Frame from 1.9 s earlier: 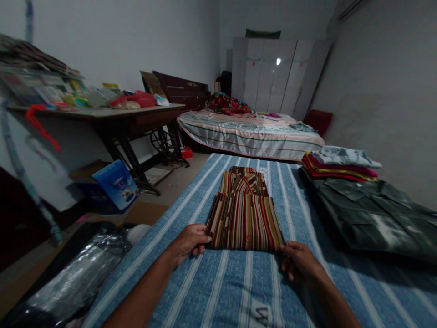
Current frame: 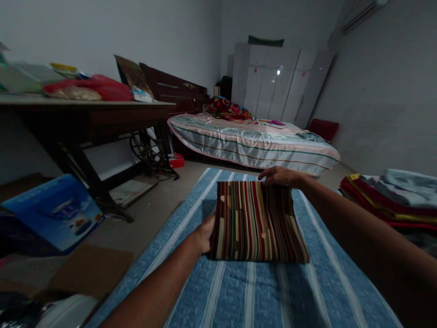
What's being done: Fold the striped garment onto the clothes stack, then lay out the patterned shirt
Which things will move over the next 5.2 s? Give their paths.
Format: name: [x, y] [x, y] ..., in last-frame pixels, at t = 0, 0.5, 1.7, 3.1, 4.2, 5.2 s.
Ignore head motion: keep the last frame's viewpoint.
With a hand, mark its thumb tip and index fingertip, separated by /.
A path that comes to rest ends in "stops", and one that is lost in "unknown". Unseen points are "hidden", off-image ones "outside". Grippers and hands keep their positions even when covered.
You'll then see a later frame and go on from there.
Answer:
red and tan striped shirt: [258, 222] [255, 225] [259, 223] [261, 221] [273, 223] outside
left hand: [230, 205]/[240, 224] [235, 217]/[240, 219] [238, 223]/[239, 219] unknown
right hand: [266, 187]/[259, 185] [265, 201]/[272, 200] [274, 195]/[275, 193] [253, 247]/[242, 232] [304, 213]/[279, 205] outside

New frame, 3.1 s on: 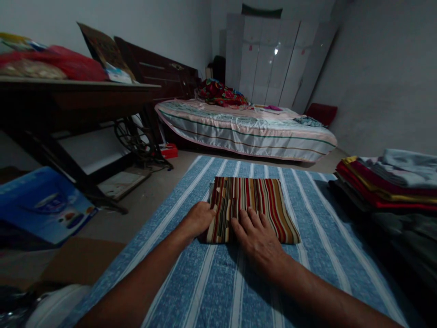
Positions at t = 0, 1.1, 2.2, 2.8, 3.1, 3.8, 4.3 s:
red and tan striped shirt: [251, 208] [259, 211] outside hidden outside hidden outside
right hand: [242, 235]/[231, 220] [294, 198]/[267, 191] outside unknown

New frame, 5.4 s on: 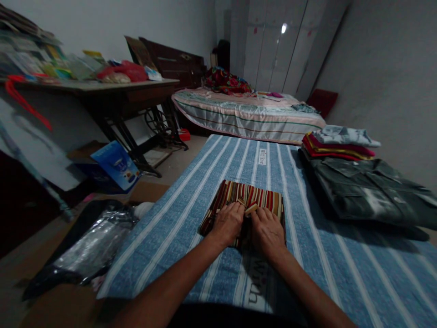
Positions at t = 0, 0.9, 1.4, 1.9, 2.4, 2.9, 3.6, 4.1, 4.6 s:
left hand: [241, 215]/[245, 214] [241, 213]/[246, 215] [241, 214]/[245, 216] [240, 215]/[243, 218] [239, 217]/[243, 218] [239, 217]/[243, 218] [238, 217]/[242, 218] [238, 219]/[244, 220] [245, 186]/[249, 189]
right hand: [254, 221]/[251, 214] [255, 215]/[255, 215] [255, 212]/[251, 203] [257, 216]/[254, 211] [257, 218]/[253, 210] [258, 219]/[252, 215] [256, 210]/[251, 210] [247, 192]/[252, 195] [249, 192]/[252, 196]

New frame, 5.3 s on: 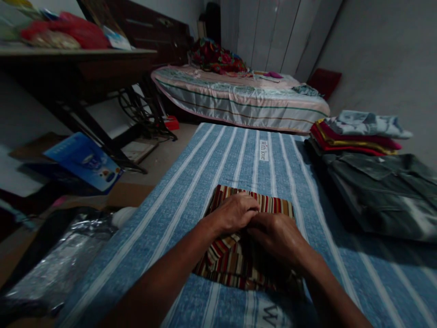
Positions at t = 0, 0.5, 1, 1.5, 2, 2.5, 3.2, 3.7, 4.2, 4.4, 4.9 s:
left hand: [253, 213]/[255, 219] [250, 232]/[248, 237] [250, 239]/[249, 241] [246, 235]/[244, 239] [242, 229]/[246, 222] [236, 225]/[244, 219] [231, 223]/[238, 221] [230, 221]/[237, 223] [240, 236]/[243, 237] stops
right hand: [253, 229]/[249, 230] [259, 253]/[258, 262] [261, 234]/[257, 243] [259, 236]/[253, 235] [256, 236]/[250, 238] [264, 228]/[259, 214] [262, 218]/[261, 207] [266, 220]/[270, 207] [268, 222]/[270, 210] [256, 246]/[254, 237] [267, 246]/[262, 254]

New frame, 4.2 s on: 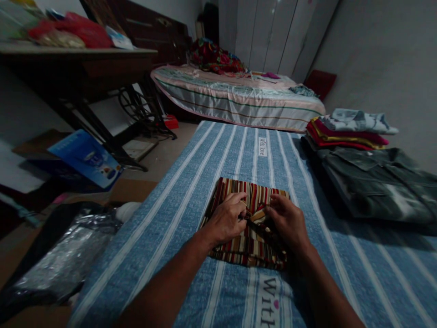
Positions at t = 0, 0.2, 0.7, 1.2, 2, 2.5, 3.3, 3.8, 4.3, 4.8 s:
left hand: [242, 221]/[244, 221] [241, 221]/[244, 222] [239, 222]/[245, 224] [245, 225]/[244, 223] [254, 218]/[257, 220] [254, 223]/[253, 221] [245, 222]/[249, 218] [243, 222]/[246, 217] [242, 220]/[249, 213] [255, 236]/[252, 233]
right hand: [267, 207]/[269, 197] [257, 228]/[255, 221] [266, 229]/[262, 236] [261, 231]/[260, 231] [257, 226]/[255, 228] [260, 226]/[258, 234] [253, 221]/[250, 222] [254, 219]/[249, 218] [254, 219]/[251, 221] [256, 216]/[257, 223]

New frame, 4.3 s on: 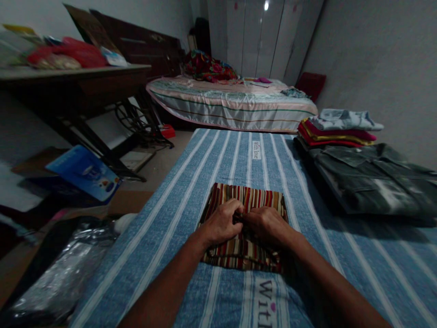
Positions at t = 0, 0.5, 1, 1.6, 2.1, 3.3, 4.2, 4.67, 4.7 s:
left hand: [237, 224]/[242, 217] [248, 240]/[247, 237] [250, 226]/[244, 226] [250, 224]/[246, 225] [251, 227]/[249, 227] [250, 228]/[249, 227] [243, 219]/[249, 216] [241, 221]/[245, 226] [241, 220]/[245, 226]

